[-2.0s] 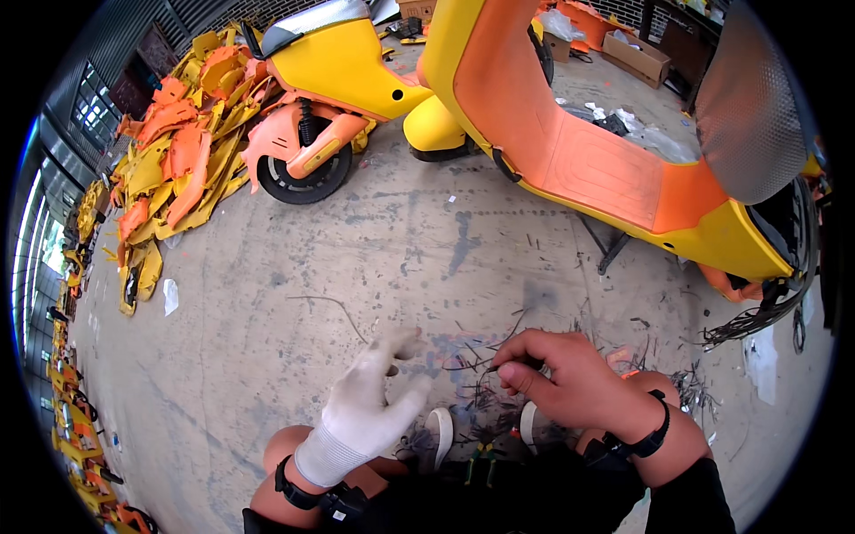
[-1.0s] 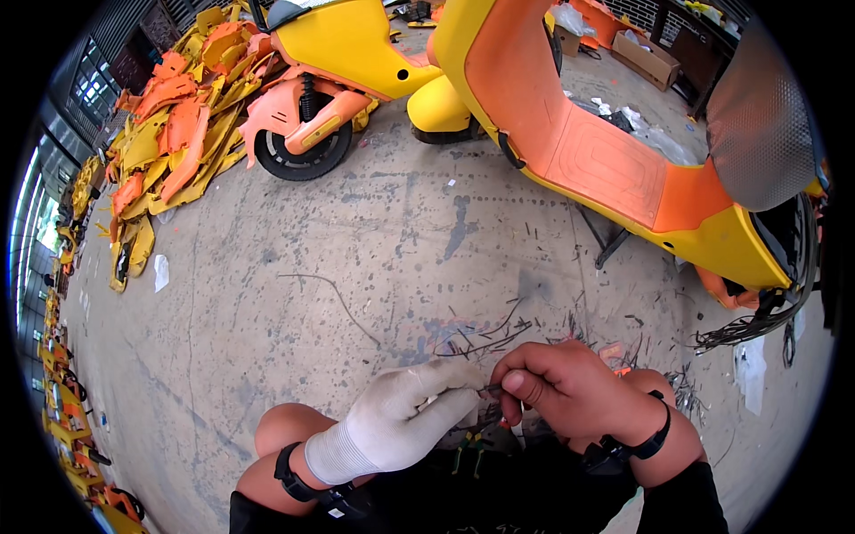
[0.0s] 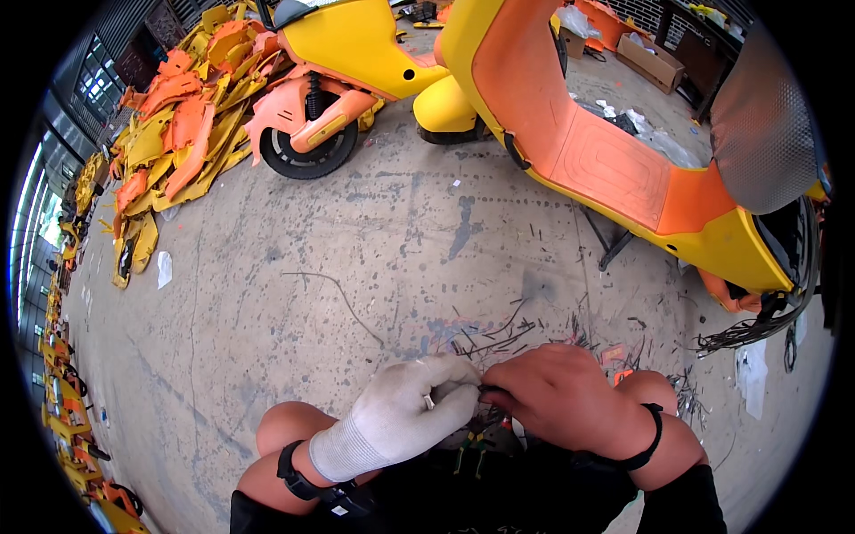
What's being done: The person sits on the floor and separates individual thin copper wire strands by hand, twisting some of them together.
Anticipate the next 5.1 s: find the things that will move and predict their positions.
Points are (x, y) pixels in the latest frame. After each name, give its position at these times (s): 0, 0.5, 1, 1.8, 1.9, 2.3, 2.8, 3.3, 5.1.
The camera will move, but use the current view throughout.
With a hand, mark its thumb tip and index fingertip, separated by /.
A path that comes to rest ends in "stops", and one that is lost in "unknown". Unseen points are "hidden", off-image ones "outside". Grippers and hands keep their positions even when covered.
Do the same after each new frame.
thin dark wire with copper strands: (481, 387) (473, 383) (480, 390) (478, 387) (479, 388) (484, 398) stops
left hand: (470, 393)/(473, 387) (463, 394)/(461, 390) (457, 400)/(473, 406) (469, 394)/(471, 393) (468, 397)/(468, 396) (471, 407)/(478, 407) (462, 412)/(474, 414) (471, 413)/(481, 405) (477, 419)/(482, 411)
right hand: (491, 402)/(493, 380) (504, 403)/(488, 383) (495, 408)/(490, 392) (493, 407)/(490, 384) (496, 409)/(493, 387) (491, 410)/(494, 395) (504, 416)/(505, 403) (501, 413)/(504, 397) (495, 419)/(501, 408)

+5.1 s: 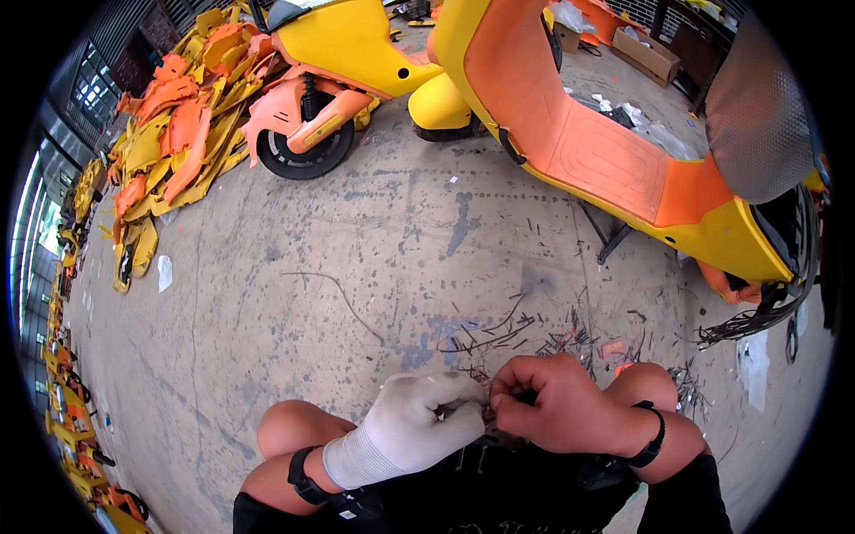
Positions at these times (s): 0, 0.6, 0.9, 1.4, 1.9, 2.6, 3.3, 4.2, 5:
thin dark wire with copper strands: (486, 394) (491, 395) (489, 395) (478, 394) (481, 411) (487, 411) (489, 396) (477, 400) (489, 408)
left hand: (473, 412)/(478, 404) (462, 414)/(478, 408) (471, 411)/(481, 397) (466, 404)/(468, 398) (463, 422)/(476, 420) (462, 417)/(476, 419) (464, 403)/(483, 413) (455, 406)/(476, 412) (467, 417)/(490, 424)
right hand: (492, 412)/(497, 402) (506, 398)/(506, 403) (497, 401)/(496, 396) (491, 407)/(490, 394) (486, 419)/(492, 425) (518, 396)/(524, 414) (506, 381)/(503, 395) (537, 362)/(518, 397) (557, 361)/(526, 398)

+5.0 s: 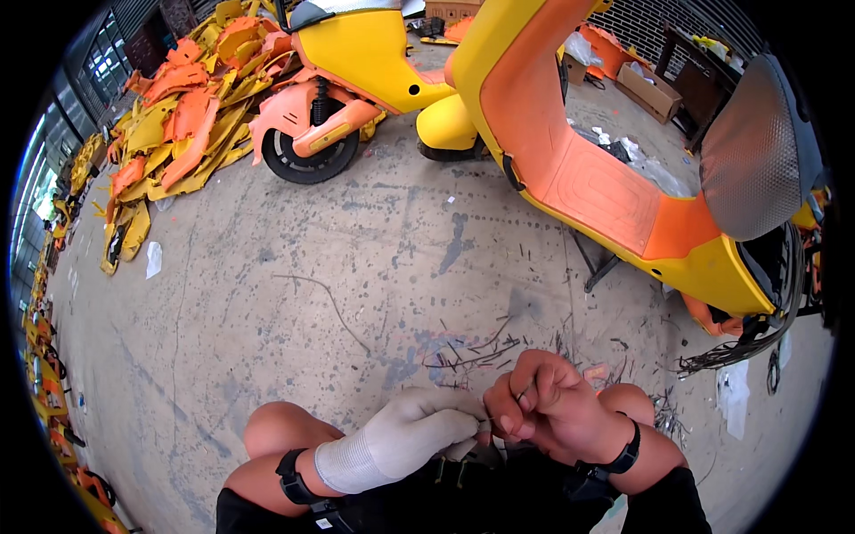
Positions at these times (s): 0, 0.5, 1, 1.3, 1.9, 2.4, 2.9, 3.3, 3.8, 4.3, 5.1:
thin dark wire with copper strands: (488, 415) (492, 410) (494, 393) (498, 387) (495, 416) (501, 417) (506, 421) (512, 423) (518, 400) stops
left hand: (464, 424)/(485, 431) (463, 415)/(478, 426) (457, 407)/(471, 422) (455, 406)/(476, 412) (478, 413)/(498, 420) (481, 422)/(496, 438) (481, 431)/(491, 446) (476, 436)/(487, 448) (478, 418)/(499, 428) (475, 422)/(485, 436) (445, 423)/(459, 431)
right hand: (554, 373)/(524, 406) (542, 336)/(525, 371) (563, 309)/(547, 344) (566, 306)/(547, 340) (549, 313)/(530, 344) (537, 328)/(519, 362) (538, 339)/(523, 373) (550, 337)/(536, 372) (579, 290)/(564, 323) (579, 313)/(564, 347) (622, 285)/(606, 319)

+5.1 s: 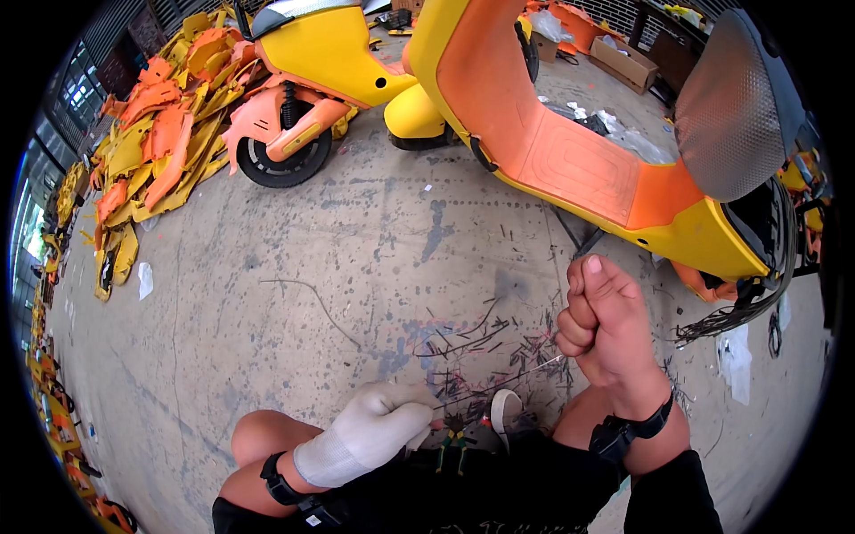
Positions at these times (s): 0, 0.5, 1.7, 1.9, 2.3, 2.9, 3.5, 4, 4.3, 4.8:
thin dark wire with copper strands: (497, 383) (501, 382) (494, 373) (490, 372) (491, 367) (482, 338) (566, 333) (562, 331) (558, 329) (547, 325)
left hand: (424, 410)/(440, 418) (410, 419)/(424, 432) (359, 424)/(375, 433) (350, 423)/(367, 430) (332, 413)/(348, 417) (347, 383)/(358, 372) (425, 328)/(438, 296) (475, 329)/(479, 305) (490, 336)/(494, 321) (466, 291)/(577, 277)
right hand: (591, 255)/(577, 292) (613, 251)/(601, 285) (664, 225)/(655, 243) (664, 223)/(656, 240) (669, 218)/(663, 233) (640, 214)/(633, 232) (745, 240)/(730, 272) unknown

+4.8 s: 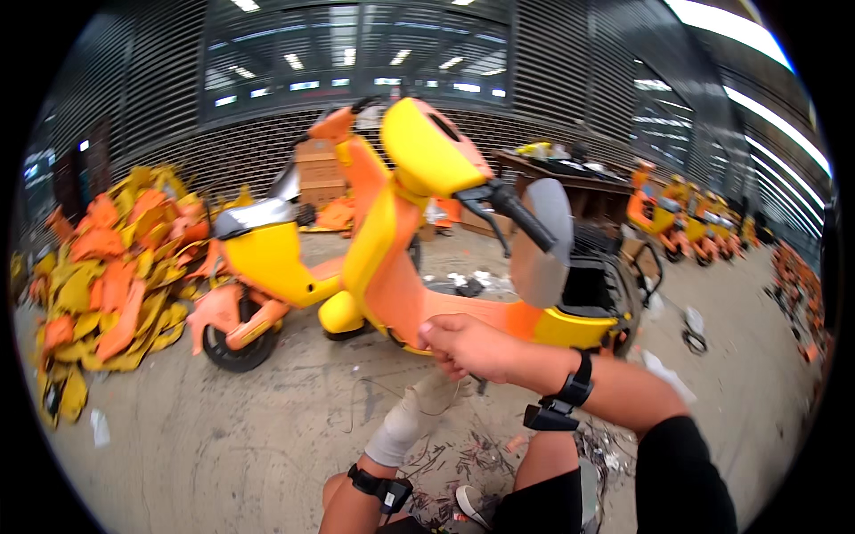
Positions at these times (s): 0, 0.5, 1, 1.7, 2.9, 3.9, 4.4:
thin dark wire with copper strands: (441, 380) (392, 378) (366, 392) (451, 380) (427, 374) (450, 382) (444, 383)
left hand: (415, 383)/(453, 373) (320, 396)/(345, 382) (338, 385)/(360, 372) (412, 388)/(422, 390) (415, 378)/(425, 378) (436, 398)/(445, 400) (431, 399)/(438, 403)
right hand: (429, 327)/(429, 348) (434, 345)/(428, 354) (373, 398)/(365, 375) (506, 317)/(491, 325) (444, 329)/(435, 339) (447, 333)/(444, 347) (449, 333)/(446, 347)

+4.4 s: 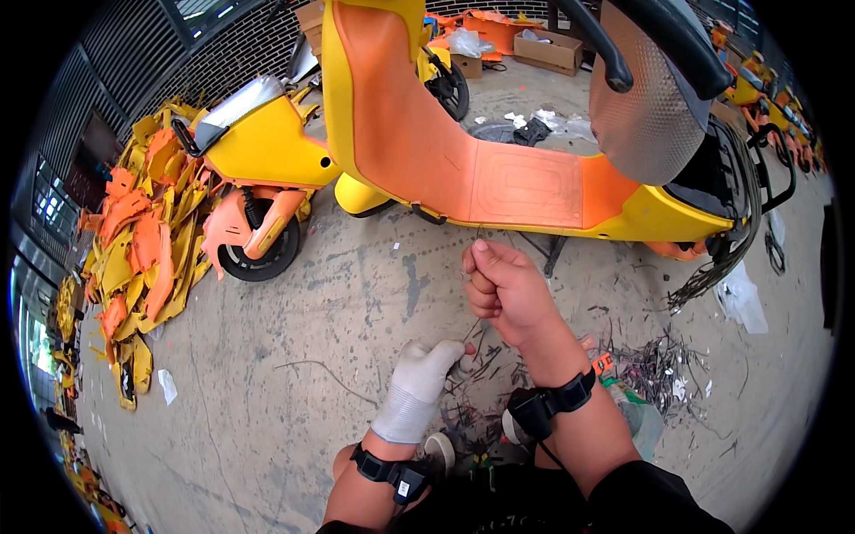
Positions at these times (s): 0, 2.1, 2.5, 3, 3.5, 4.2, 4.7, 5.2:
thin dark wire with copper strands: (473, 330) (435, 289) (422, 339) (352, 311) (403, 331) (431, 349) (460, 367) (400, 352)
left hand: (456, 346)/(467, 350) (413, 332)/(378, 289) (407, 318)/(415, 313) (363, 322)/(362, 319) (391, 332)/(388, 333) (442, 354)/(434, 344) (452, 372)/(451, 361) (378, 354)/(366, 341)
right hand: (478, 242)/(473, 270) (444, 304)/(456, 319) (449, 371)/(457, 374) (600, 369)/(605, 366) (628, 439)/(629, 439) (640, 420)/(640, 405) (521, 428)/(526, 390) (421, 356)/(415, 366)

